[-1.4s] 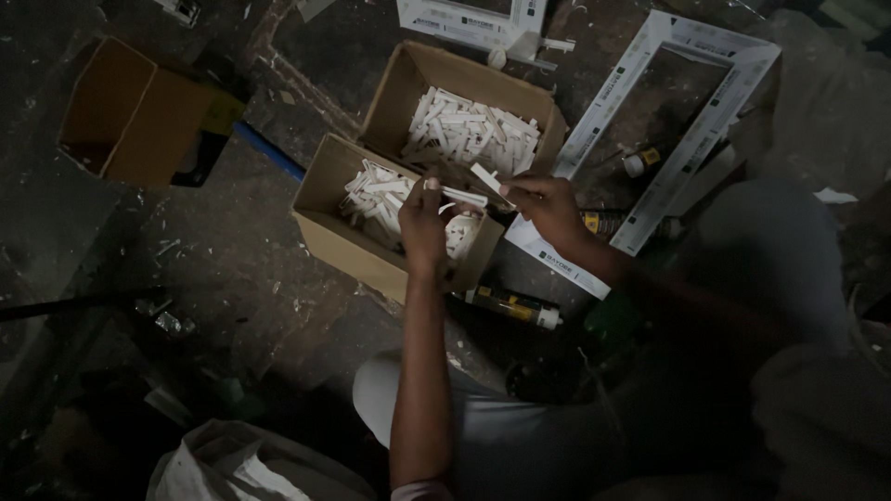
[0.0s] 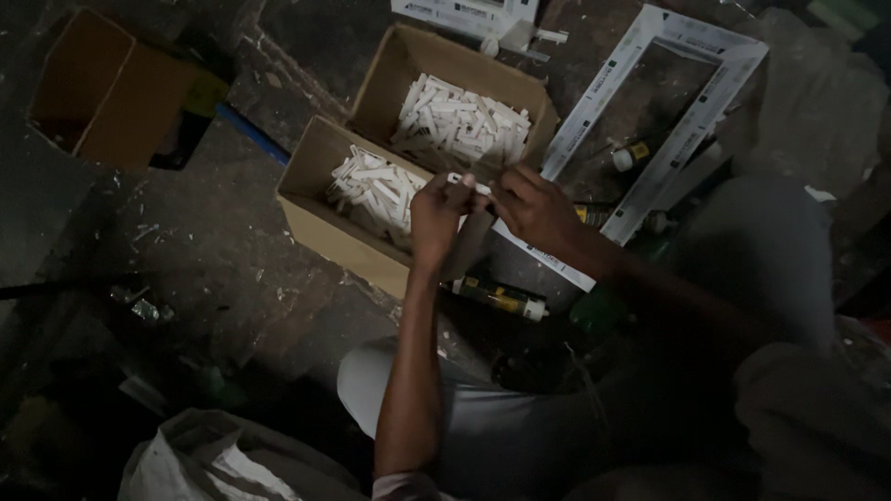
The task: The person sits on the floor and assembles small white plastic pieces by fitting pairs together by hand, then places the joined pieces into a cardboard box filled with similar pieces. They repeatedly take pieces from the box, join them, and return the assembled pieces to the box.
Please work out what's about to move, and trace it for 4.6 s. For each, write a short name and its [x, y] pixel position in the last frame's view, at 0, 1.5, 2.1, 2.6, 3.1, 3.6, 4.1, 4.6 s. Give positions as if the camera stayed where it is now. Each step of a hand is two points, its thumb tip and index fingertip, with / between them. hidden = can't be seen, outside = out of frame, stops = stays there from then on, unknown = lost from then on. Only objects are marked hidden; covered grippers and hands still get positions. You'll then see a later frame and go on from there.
white plastic insert strip: hidden hidden hidden hidden [475, 201] [507, 198] [480, 207] [473, 190]
left hand: [463, 177]/[473, 189] [448, 179]/[462, 189] [405, 178]/[399, 178] [420, 187]/[409, 187] [479, 223]/[471, 212] [404, 183]/[398, 184] [434, 199]/[414, 194] [444, 181]/[444, 188]
right hand: [494, 207]/[493, 191] [500, 203]/[491, 198] [495, 206]/[492, 198] [486, 220]/[489, 215] [473, 206]/[463, 198] [506, 161]/[483, 181] [485, 210]/[475, 199] [477, 204]/[481, 194]

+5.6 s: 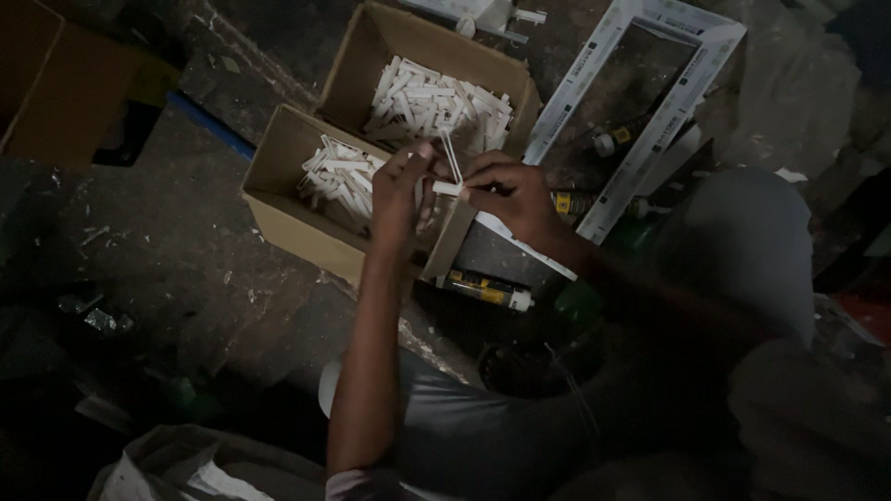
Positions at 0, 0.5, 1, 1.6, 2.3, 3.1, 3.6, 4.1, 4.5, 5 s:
white plastic insert strip: [458, 191] [462, 207] [477, 169] [486, 181] [482, 178] [476, 168] [471, 170] [475, 160] [466, 157] [467, 156]
white plastic strip: [418, 188] [412, 176] [406, 164] [403, 157] [419, 160] [407, 158] [418, 178] [419, 176] [410, 177] [410, 159]
left hand: [423, 150]/[440, 155] [440, 159]/[449, 178] [431, 154]/[439, 174] [426, 144]/[437, 165] [444, 152]/[452, 178] [429, 144]/[438, 140] [441, 161]/[454, 154] [434, 140]/[452, 159] [422, 144]/[449, 157] [433, 141]/[441, 154]
right hand: [468, 198]/[466, 189] [465, 214]/[465, 206] [479, 176]/[484, 170] [476, 186]/[487, 180] [478, 184]/[488, 178] [478, 178]/[487, 172] [480, 177]/[492, 169] [481, 178]/[476, 146] [493, 162]/[481, 150] [492, 158]/[476, 157]

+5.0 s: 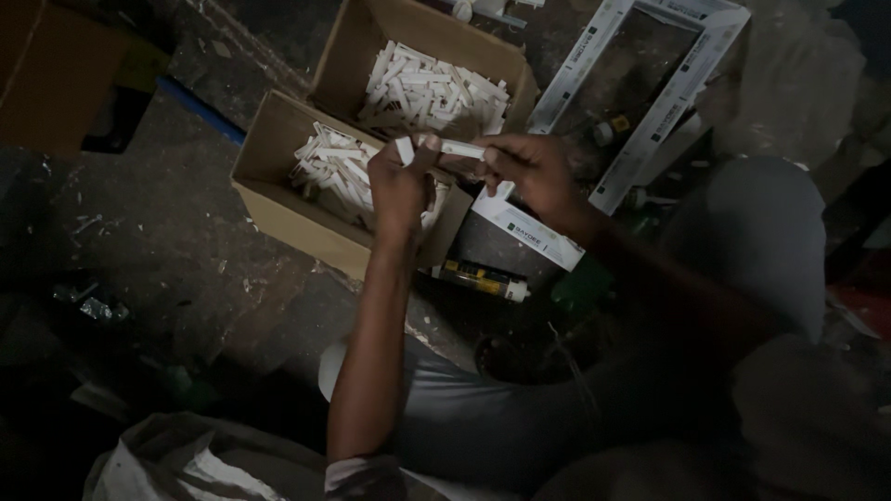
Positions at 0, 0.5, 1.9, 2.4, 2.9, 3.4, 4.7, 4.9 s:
white plastic strip: [406, 153] [391, 158] [393, 198] [437, 187] [404, 174] [440, 156] [435, 149] [429, 145]
white plastic insert strip: hidden hidden [415, 204] [477, 176] [481, 169] [481, 140] [478, 135] [476, 152]
white slotted plastic piece: hidden hidden hidden hidden [416, 164] [453, 142] [466, 122] [457, 140]
left hand: [430, 135]/[438, 148] [418, 143]/[423, 152] [397, 208]/[393, 197] [453, 196]/[447, 190] [428, 170]/[410, 155] [463, 150]/[475, 144] [460, 128]/[470, 138] [460, 140]/[464, 148]
right hand: [490, 152]/[474, 151] [477, 165]/[464, 151] [464, 195]/[461, 183] [466, 184]/[461, 191] [488, 151]/[465, 174] [488, 150]/[484, 138] [481, 147]/[486, 148] [476, 158]/[472, 144]

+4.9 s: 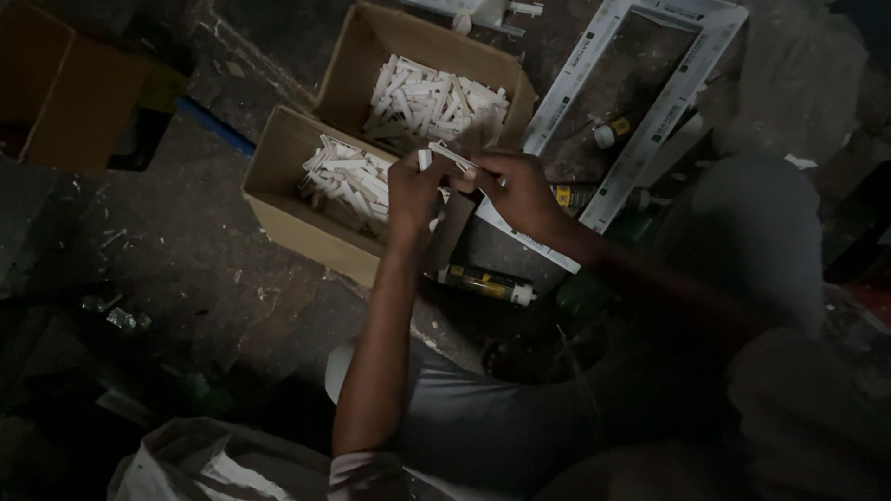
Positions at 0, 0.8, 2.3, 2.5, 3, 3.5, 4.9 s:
white plastic strip: [425, 161] [377, 155] [382, 156] [381, 155] [406, 156] [438, 165] [413, 159]
white plastic insert strip: [471, 167] [459, 143] [464, 150] [469, 144] [467, 160] stops
white slotted plastic piece: [451, 156] [424, 148] [426, 144] [425, 146] [442, 149] [462, 155] [451, 153]
left hand: [454, 156]/[458, 164] [401, 139]/[414, 151] [405, 136]/[420, 154] [406, 138]/[417, 158] [433, 142]/[438, 156] [460, 146]/[472, 178] [433, 138]/[452, 148]
right hand: [470, 173]/[467, 160] [485, 160]/[476, 141] [481, 164]/[477, 147] [499, 140]/[495, 137] [468, 174]/[470, 155] [477, 174]/[483, 156] [489, 164]/[471, 154]

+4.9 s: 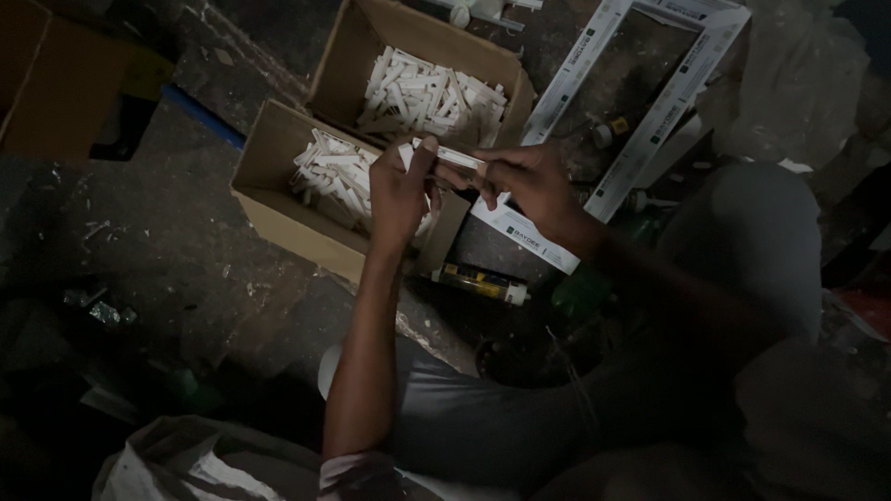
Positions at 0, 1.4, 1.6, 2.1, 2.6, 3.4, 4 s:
white plastic insert strip: hidden hidden hidden [460, 204] [477, 139] [480, 137] [491, 163]
white slotted plastic piece: hidden hidden hidden [435, 156] [438, 148] [452, 143] [438, 156]
white plastic strip: hidden hidden hidden [422, 157] [426, 152] [464, 189] [422, 142]
left hand: [429, 139]/[448, 148] [426, 196]/[426, 173] [419, 195]/[415, 187] [430, 164]/[445, 167] [434, 141]/[449, 130] [459, 153]/[473, 152] [437, 135]/[452, 145]
right hand: [485, 165]/[467, 154] [489, 159]/[477, 155] [482, 167]/[473, 167] [443, 217]/[434, 202] [493, 158]/[482, 141] [485, 161]/[493, 122] [462, 187]/[472, 176]

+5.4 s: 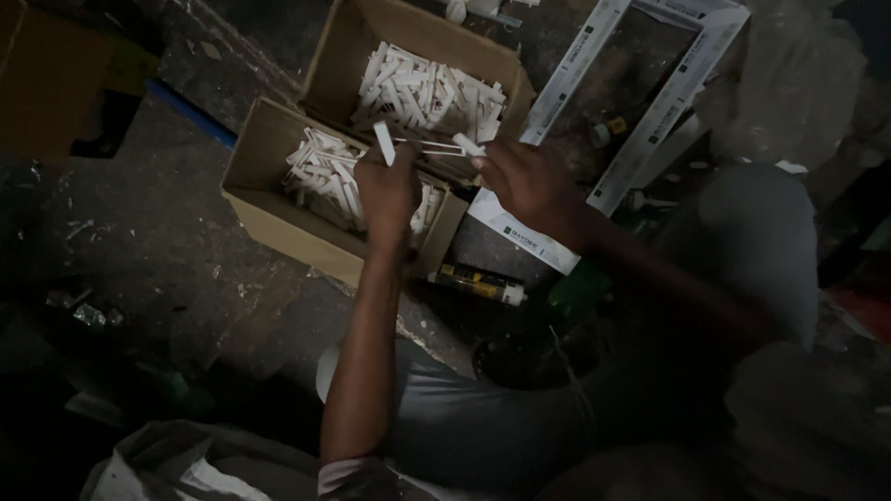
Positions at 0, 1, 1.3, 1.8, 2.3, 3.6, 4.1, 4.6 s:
white plastic insert strip: [471, 147] [461, 160] [461, 155] [464, 158] [465, 150] [482, 155] [458, 161] [464, 111]
white slotted plastic piece: [432, 147] [443, 151] [445, 151] [449, 156] [448, 151] [466, 152] [442, 158] [463, 120]
white plastic strip: [384, 143] [413, 146] [402, 144] [410, 158] [397, 150] [416, 146] [398, 148] hidden
left hand: [409, 145]/[413, 163] [436, 154]/[436, 146] [423, 132]/[446, 163] [426, 140]/[464, 171] [425, 143]/[438, 147] [443, 140]/[455, 136] [428, 143]/[439, 143] [370, 184]/[355, 187]
right hand: [481, 169]/[492, 166] [474, 176]/[468, 147] [475, 171]/[462, 144] [480, 169]/[468, 143] [484, 159]/[468, 138] [479, 166]/[476, 112] [486, 162]/[467, 157] [486, 146]/[478, 127]

